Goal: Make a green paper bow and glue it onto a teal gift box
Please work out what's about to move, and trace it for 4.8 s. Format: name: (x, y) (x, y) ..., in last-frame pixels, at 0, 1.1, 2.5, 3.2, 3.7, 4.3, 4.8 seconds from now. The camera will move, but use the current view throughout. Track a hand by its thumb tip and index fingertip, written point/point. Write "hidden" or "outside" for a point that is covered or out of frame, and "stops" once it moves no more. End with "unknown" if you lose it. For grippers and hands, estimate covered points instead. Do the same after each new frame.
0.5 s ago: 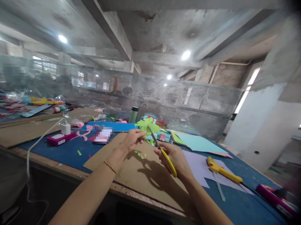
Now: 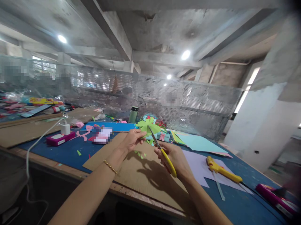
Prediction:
green paper bow: (148, 127) (148, 128) (148, 128) (168, 132) (171, 134) (170, 136) (158, 136)
yellow and red scissors: (163, 153) (163, 154) (172, 155) (180, 148) (185, 150) (176, 150) (168, 147)
left hand: (149, 133)/(144, 136) (149, 133)/(144, 136) (148, 133)/(145, 135) (174, 145)/(169, 151) (174, 146)/(170, 152) (171, 146)/(168, 150) (169, 146)/(167, 143)
right hand: (153, 149)/(157, 154) (153, 149)/(155, 152) (164, 146)/(163, 146) (172, 145)/(176, 142) (174, 145)/(179, 145) (172, 147)/(179, 136) (168, 150)/(172, 136)

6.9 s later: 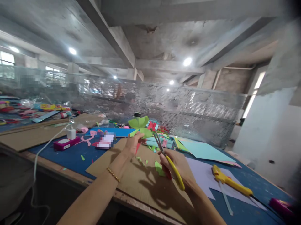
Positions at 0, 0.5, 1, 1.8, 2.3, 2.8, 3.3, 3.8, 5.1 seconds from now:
green paper bow: (140, 126) (143, 129) (143, 129) (143, 129) (143, 129) (144, 129) (146, 131) (148, 131) (149, 133)
left hand: (145, 134)/(142, 135) (148, 137)/(143, 140) (149, 137)/(146, 140) (149, 138)/(147, 140) (150, 138)/(146, 140) (149, 139)/(144, 141) (150, 142)/(149, 143) (149, 143)/(148, 145) (149, 144)/(147, 145)

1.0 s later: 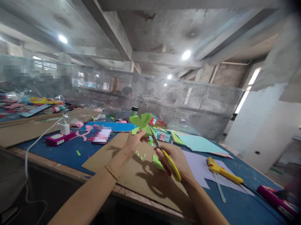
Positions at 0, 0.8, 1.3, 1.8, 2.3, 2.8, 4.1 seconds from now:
green paper bow: (142, 123) (142, 123) (142, 123) (143, 123) (145, 125) (147, 125) (148, 127)
yellow and red scissors: (164, 156) (165, 156) (165, 156) (168, 156) stops
left hand: (148, 132)/(145, 134) (148, 132)/(146, 134) (149, 132)/(144, 134) (148, 133)/(143, 135) (149, 136)/(148, 137) stops

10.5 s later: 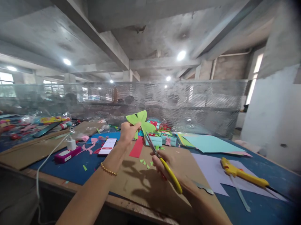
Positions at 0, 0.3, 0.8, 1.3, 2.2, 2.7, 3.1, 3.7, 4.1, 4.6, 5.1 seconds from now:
green paper bow: (141, 122) (143, 124) (143, 125) (143, 125) (144, 126) (144, 126) (145, 127) (145, 128) (144, 127) (137, 134) (138, 134)
yellow and red scissors: (162, 162) (163, 161) (163, 162) (163, 162) (163, 162) (163, 163) (162, 163) (163, 163) (162, 162) (176, 154) (186, 166)
left hand: (141, 123)/(141, 128) (144, 126)/(143, 130) (145, 127)/(144, 130) (144, 127)/(143, 131) (147, 128)/(145, 131) (148, 128)/(145, 130) (149, 128)/(145, 130) (148, 129)/(145, 132) (147, 128)/(144, 130) (141, 134)/(138, 136) (141, 136)/(138, 139)
right hand: (151, 157)/(151, 159) (151, 155)/(153, 161) (152, 155)/(152, 160) (151, 156)/(154, 164) (152, 155)/(158, 164) (152, 155)/(153, 160) (152, 154)/(159, 164) (153, 155)/(158, 163) (152, 156)/(156, 162) (170, 149)/(171, 149) (186, 159)/(184, 159)

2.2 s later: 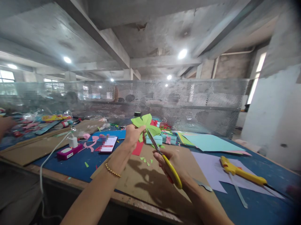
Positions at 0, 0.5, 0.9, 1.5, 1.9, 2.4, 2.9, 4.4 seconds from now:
green paper bow: (145, 124) (145, 125) (145, 126) (146, 126) (145, 125) (138, 132) (139, 132) (126, 119)
yellow and red scissors: (164, 159) (163, 159) (163, 159) (163, 160) (163, 159) (177, 151) (186, 163) (186, 163)
green paper scraps: (147, 161) (147, 161) (147, 161) (147, 161) (147, 161) (147, 161) (147, 161) (146, 173)
left hand: (147, 127)/(146, 129) (148, 126)/(146, 129) (149, 127)/(146, 129) (149, 127)/(146, 130) (148, 126)/(145, 129) (142, 132)/(139, 134) (142, 135)/(139, 137) (129, 120)/(127, 124)
right hand: (152, 152)/(158, 162) (153, 153)/(153, 158) (153, 152)/(160, 162) (153, 153)/(158, 160) (153, 154)/(157, 160) (170, 147)/(171, 148) (185, 157)/(184, 157) (106, 185)/(119, 169)

